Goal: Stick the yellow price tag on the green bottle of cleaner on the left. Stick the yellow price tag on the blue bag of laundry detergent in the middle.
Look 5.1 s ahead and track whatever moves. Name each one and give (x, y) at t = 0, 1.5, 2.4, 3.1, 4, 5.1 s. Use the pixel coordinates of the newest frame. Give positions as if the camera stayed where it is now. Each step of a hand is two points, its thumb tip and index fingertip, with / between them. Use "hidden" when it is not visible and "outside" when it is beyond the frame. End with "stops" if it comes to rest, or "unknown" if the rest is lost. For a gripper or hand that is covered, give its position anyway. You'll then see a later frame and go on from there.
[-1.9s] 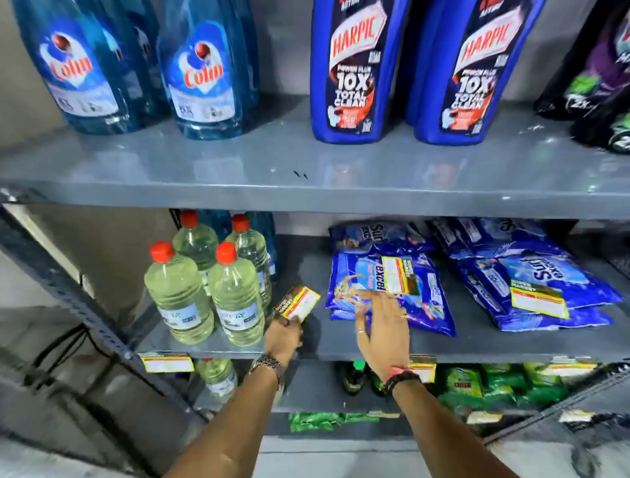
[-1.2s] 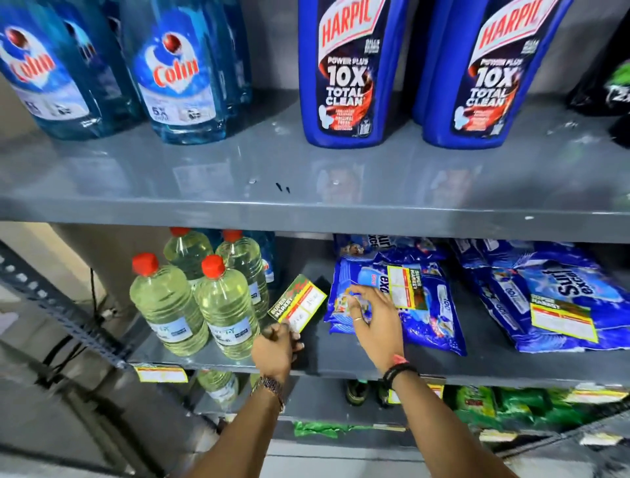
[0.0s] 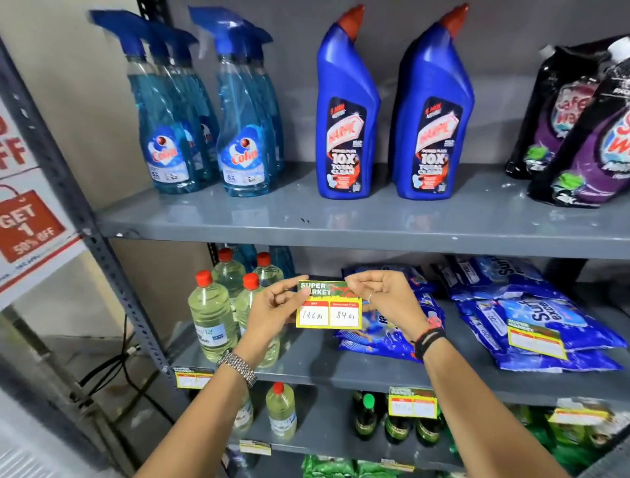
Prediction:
yellow supermarket price tag: (329, 305) (199, 247) stops
yellow supermarket price tag: (395, 307) (395, 307) (395, 307) (395, 307) (380, 312) (394, 256)
left hand: (307, 292)/(309, 281) (177, 219)/(165, 206) (145, 279)/(155, 248) (340, 327)/(347, 317) (345, 292)/(355, 290) (374, 240)/(365, 236)
right hand: (349, 284)/(346, 282) (195, 226)/(213, 207) (269, 244)/(231, 219) (409, 344)/(397, 338) (408, 306)/(406, 303) (423, 237)/(423, 233)

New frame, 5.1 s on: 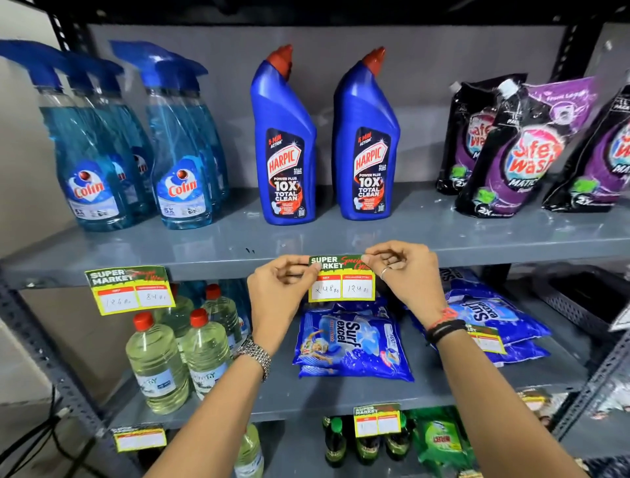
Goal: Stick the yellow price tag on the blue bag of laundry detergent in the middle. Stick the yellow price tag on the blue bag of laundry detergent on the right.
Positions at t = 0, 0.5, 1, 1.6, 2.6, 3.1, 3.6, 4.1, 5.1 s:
yellow supermarket price tag: (486, 339) (486, 339) (486, 339) (486, 339) (475, 337) (497, 322) (587, 290) (607, 262) (595, 261)
left hand: (319, 265)/(311, 262) (323, 253)/(320, 234) (305, 257)/(315, 243) (395, 323)/(406, 302) (450, 331)/(446, 333) (472, 319)/(468, 318) (553, 282)/(555, 274) (579, 247)/(577, 245) (569, 244)/(569, 231)
right hand: (365, 258)/(365, 254) (336, 256)/(361, 229) (377, 257)/(366, 241) (480, 311)/(469, 291) (490, 324)/(502, 338) (513, 311)/(523, 310) (599, 271)/(602, 270) (615, 244)/(628, 245) (612, 244)/(595, 228)

